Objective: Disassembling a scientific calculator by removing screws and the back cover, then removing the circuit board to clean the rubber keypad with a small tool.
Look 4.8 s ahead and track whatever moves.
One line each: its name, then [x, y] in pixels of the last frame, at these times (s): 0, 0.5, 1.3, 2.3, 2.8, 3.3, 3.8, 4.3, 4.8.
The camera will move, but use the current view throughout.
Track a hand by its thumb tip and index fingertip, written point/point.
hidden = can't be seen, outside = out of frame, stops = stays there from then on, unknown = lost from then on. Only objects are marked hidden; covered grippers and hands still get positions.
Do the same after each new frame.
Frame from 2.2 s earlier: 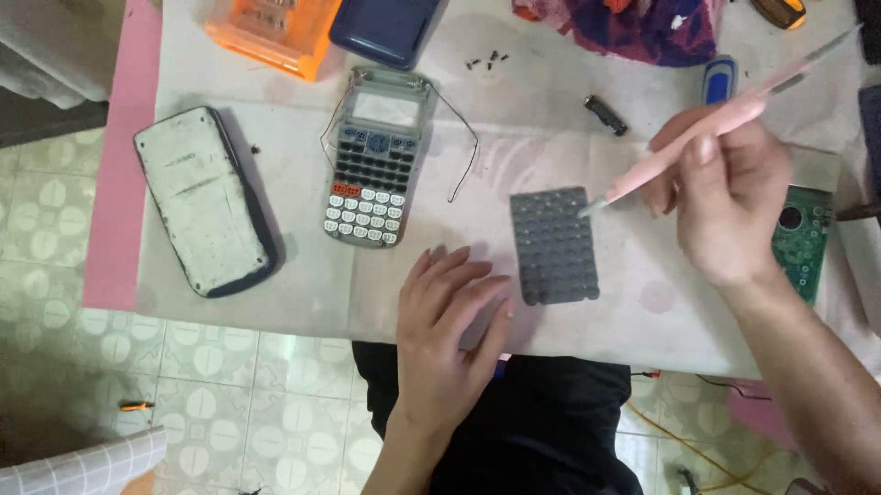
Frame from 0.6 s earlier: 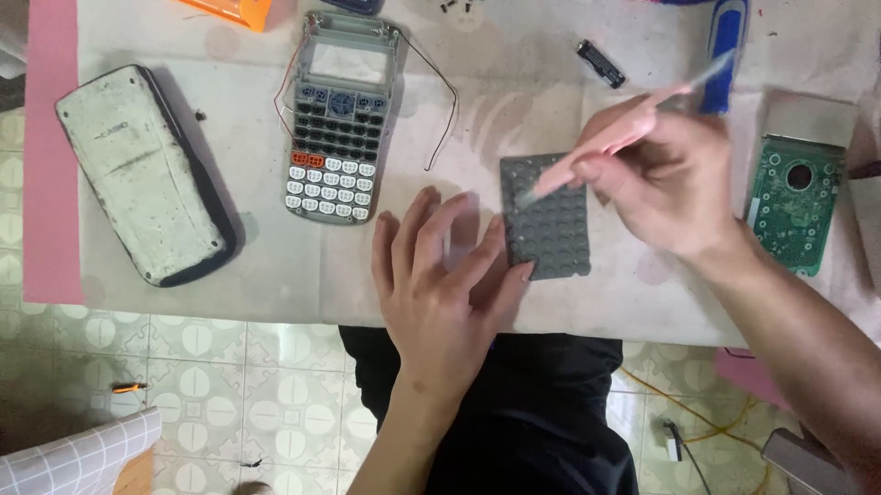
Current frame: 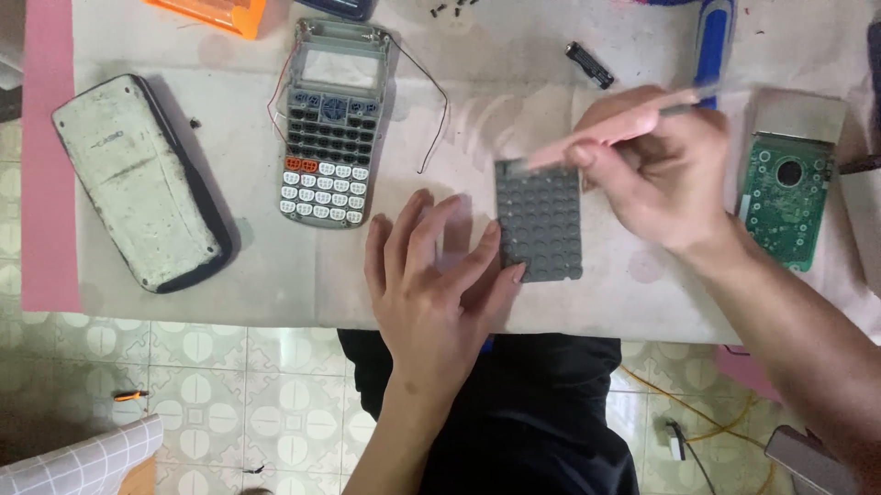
pink double-ended scraper tool: [614, 129] [664, 93] [653, 110] [646, 119] [648, 104] [617, 117] [611, 143] [619, 124] [632, 114]
left hand: [521, 255]/[499, 235] [532, 266]/[497, 229] [518, 219]/[504, 161] [528, 214]/[493, 143] [537, 254]/[501, 136] stops
right hand: [585, 146]/[578, 142] [615, 108]/[611, 116] [596, 113]/[602, 134] [597, 131]/[596, 137] [589, 114]/[598, 118] [590, 121]/[589, 145] [575, 159]/[569, 163] [569, 138]/[572, 140] [575, 120]/[569, 120]

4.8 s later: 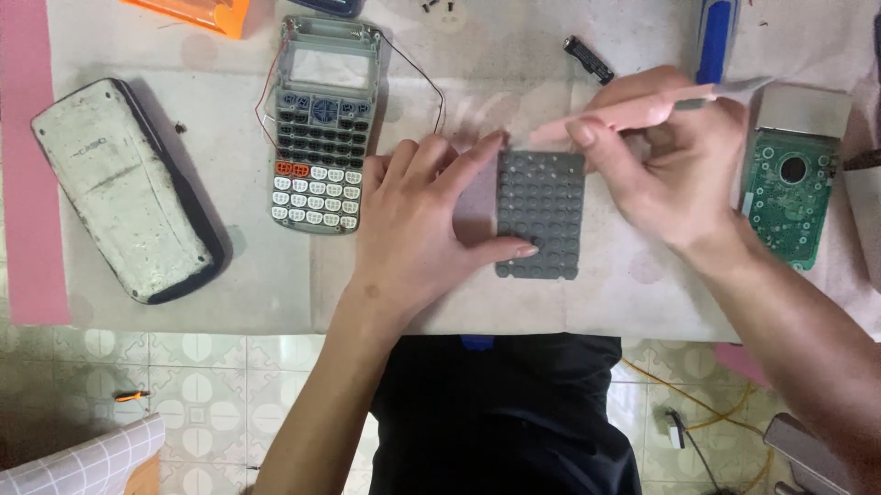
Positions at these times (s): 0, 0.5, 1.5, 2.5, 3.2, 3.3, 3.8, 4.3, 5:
pink double-ended scraper tool: [635, 114] [647, 100] [629, 100] [670, 123] [650, 156] [649, 156] [655, 147] [653, 155] [651, 147]
gray rubber keypad membrane: [540, 214] [542, 215] [542, 212] [532, 197] [534, 201] [534, 202] [532, 200] [536, 200] [542, 208]
left hand: [534, 256]/[498, 139] [535, 255]/[498, 139] [537, 254]/[501, 139] [513, 198]/[506, 136] [514, 203]/[496, 135] [513, 205]/[496, 138] [509, 198]/[502, 142] [508, 192]/[497, 143] [515, 189]/[504, 148]
right hand: [575, 120]/[569, 120] [591, 104]/[592, 118] [596, 106]/[670, 36] [574, 149]/[586, 125] [543, 166]/[556, 155] [543, 162]/[555, 152] [552, 163]/[564, 142] [549, 171]/[555, 156] [548, 169]/[550, 139]

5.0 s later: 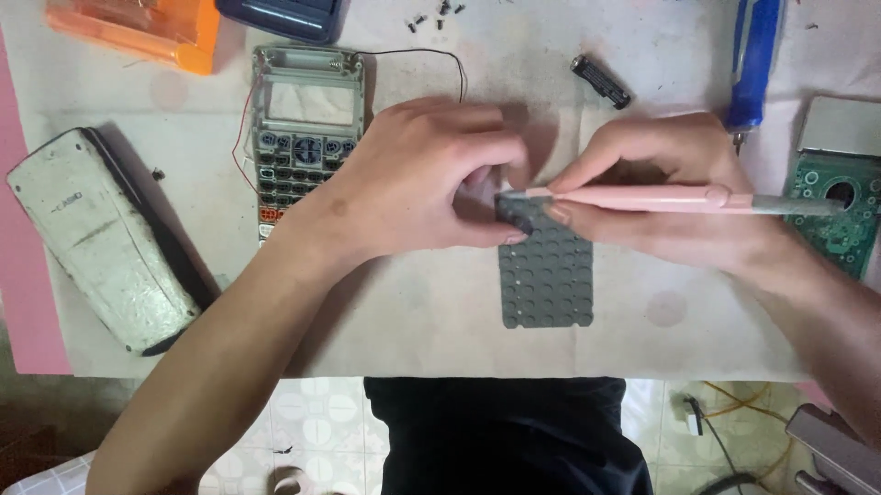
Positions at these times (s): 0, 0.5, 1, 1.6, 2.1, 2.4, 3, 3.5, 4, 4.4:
pink double-ended scraper tool: [670, 199] [668, 203] [671, 201] [689, 196] [686, 194] [691, 190] [740, 173] [708, 201] stops
right hand: [551, 217]/[553, 186] [548, 225]/[551, 197] [554, 234]/[550, 207] [560, 216]/[570, 195] [558, 217]/[564, 202] [562, 214]/[566, 193] [602, 199]/[613, 181] [583, 220]/[590, 202] [582, 226]/[582, 206] [585, 223]/[588, 201]

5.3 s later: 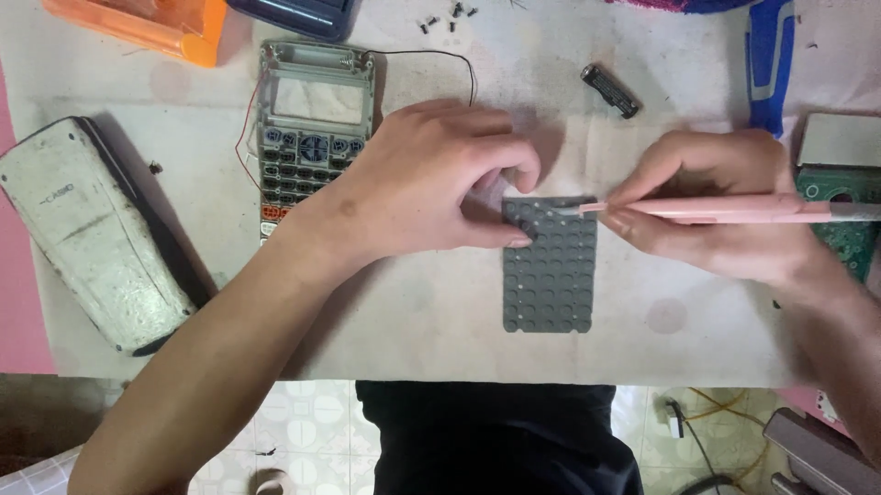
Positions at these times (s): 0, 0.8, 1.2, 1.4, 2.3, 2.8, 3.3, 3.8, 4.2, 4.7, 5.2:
pink double-ended scraper tool: [735, 209] [745, 209] [736, 217] [731, 219] [735, 219] [765, 204] [742, 211] [738, 204] [750, 192] stops
left hand: [522, 240]/[514, 193] [519, 239]/[513, 194] [520, 240]/[514, 194] [522, 237]/[514, 194] [523, 246]/[556, 206] [524, 247]/[560, 204] [529, 245]/[558, 207] [528, 260]/[549, 206] stops
right hand: [604, 219]/[617, 198] [611, 222]/[622, 202] [603, 237]/[610, 217] [602, 241]/[610, 221] [602, 237]/[607, 223] [621, 227]/[631, 209] [613, 226]/[612, 214] [619, 228]/[613, 217] [629, 212]/[626, 198] stops

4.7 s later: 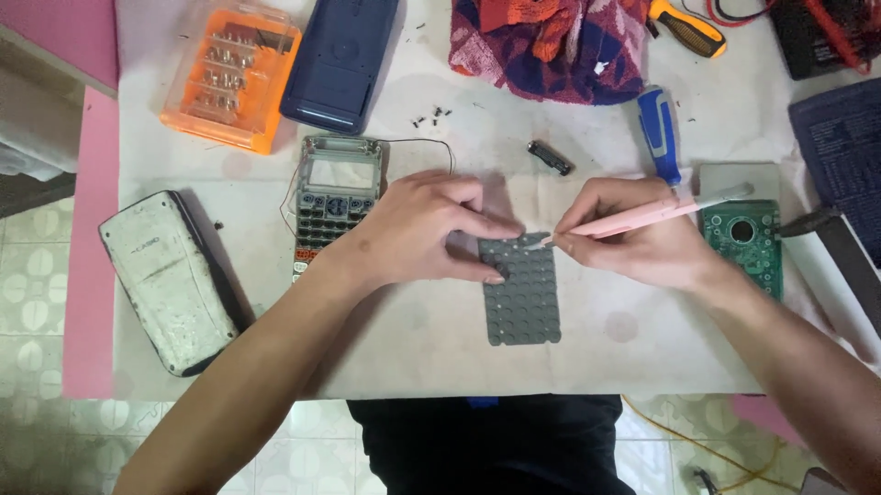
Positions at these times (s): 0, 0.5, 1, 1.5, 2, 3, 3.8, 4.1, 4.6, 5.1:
pink double-ended scraper tool: [640, 216] [640, 217] [640, 215] [660, 208] [655, 211] [655, 213] [655, 212] [671, 204] stops
right hand: [565, 238]/[560, 228] [563, 238]/[557, 229] [560, 236]/[555, 226] [580, 229]/[573, 218] [576, 234]/[572, 225] [572, 238]/[567, 231] [574, 234]/[568, 225] [587, 225]/[582, 216] [579, 231]/[583, 228] [578, 231]/[585, 230]

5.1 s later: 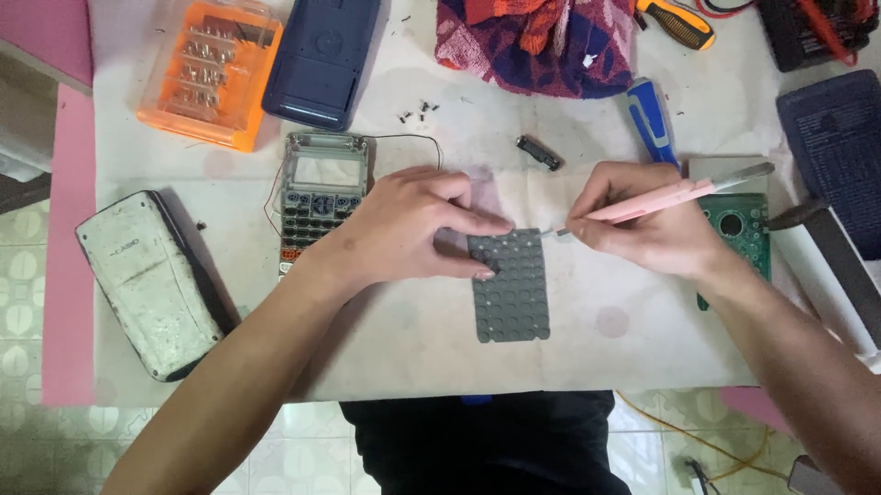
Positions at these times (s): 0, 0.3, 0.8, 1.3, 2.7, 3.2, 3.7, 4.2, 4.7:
pink double-ended scraper tool: [655, 199] [657, 199] [655, 204] [656, 205] [654, 201] [656, 197] [653, 201] [650, 209] [640, 215]
right hand: [567, 226]/[574, 225] [575, 226]/[571, 219] [574, 237]/[571, 230] [575, 237]/[572, 230] [574, 237]/[573, 232] [577, 233]/[576, 225] [566, 239]/[568, 232] [569, 242]/[566, 237] [561, 251]/[559, 241]

